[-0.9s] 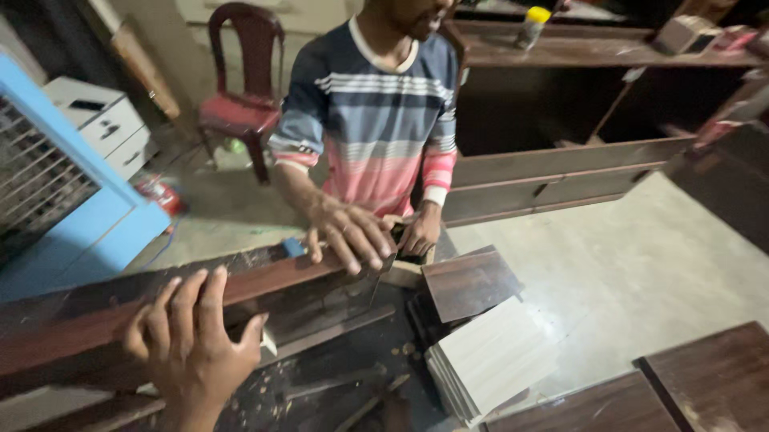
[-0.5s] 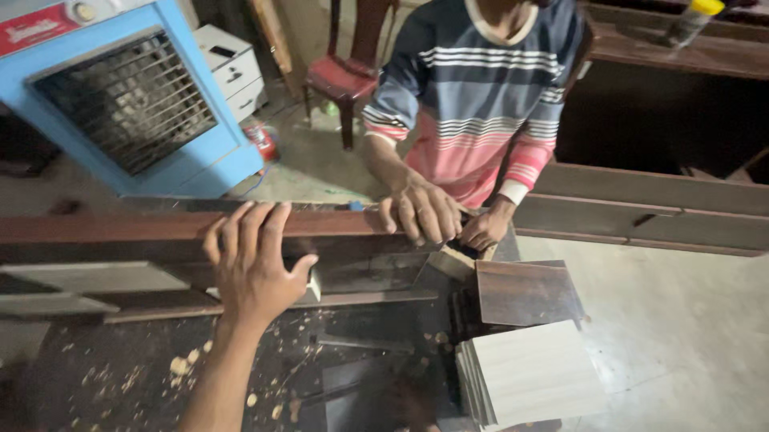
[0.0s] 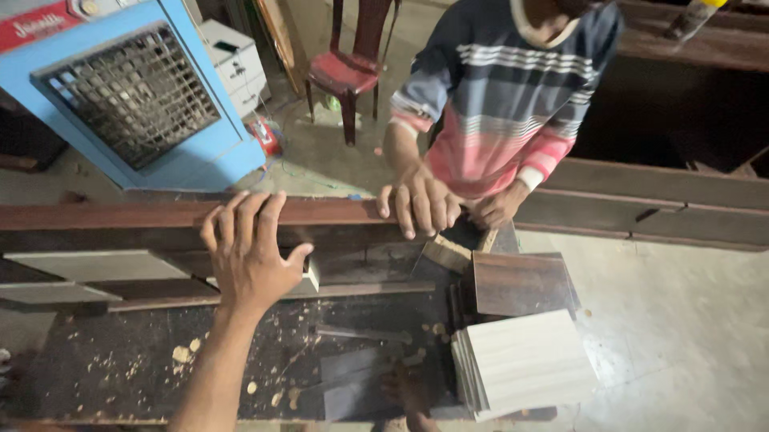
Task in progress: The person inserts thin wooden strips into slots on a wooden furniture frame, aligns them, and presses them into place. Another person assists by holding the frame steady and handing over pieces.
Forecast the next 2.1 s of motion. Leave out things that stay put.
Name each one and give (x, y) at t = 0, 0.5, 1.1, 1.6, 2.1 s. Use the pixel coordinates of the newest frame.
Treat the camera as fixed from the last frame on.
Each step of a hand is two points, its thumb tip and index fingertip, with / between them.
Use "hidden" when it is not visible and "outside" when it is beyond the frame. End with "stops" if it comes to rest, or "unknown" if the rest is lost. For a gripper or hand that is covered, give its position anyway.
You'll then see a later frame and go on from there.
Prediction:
long thin dark strip: (345, 383) (345, 383) (372, 379) (375, 384) (308, 348)
left hand: (308, 248)/(280, 194) (310, 238)/(264, 191) (270, 251)/(251, 232) (323, 329)/(312, 307) (299, 367)/(307, 347)
right hand: (397, 357)/(387, 366) (400, 363)/(395, 369) (414, 365)/(407, 376) (417, 372)/(407, 384) (393, 373)/(397, 366)

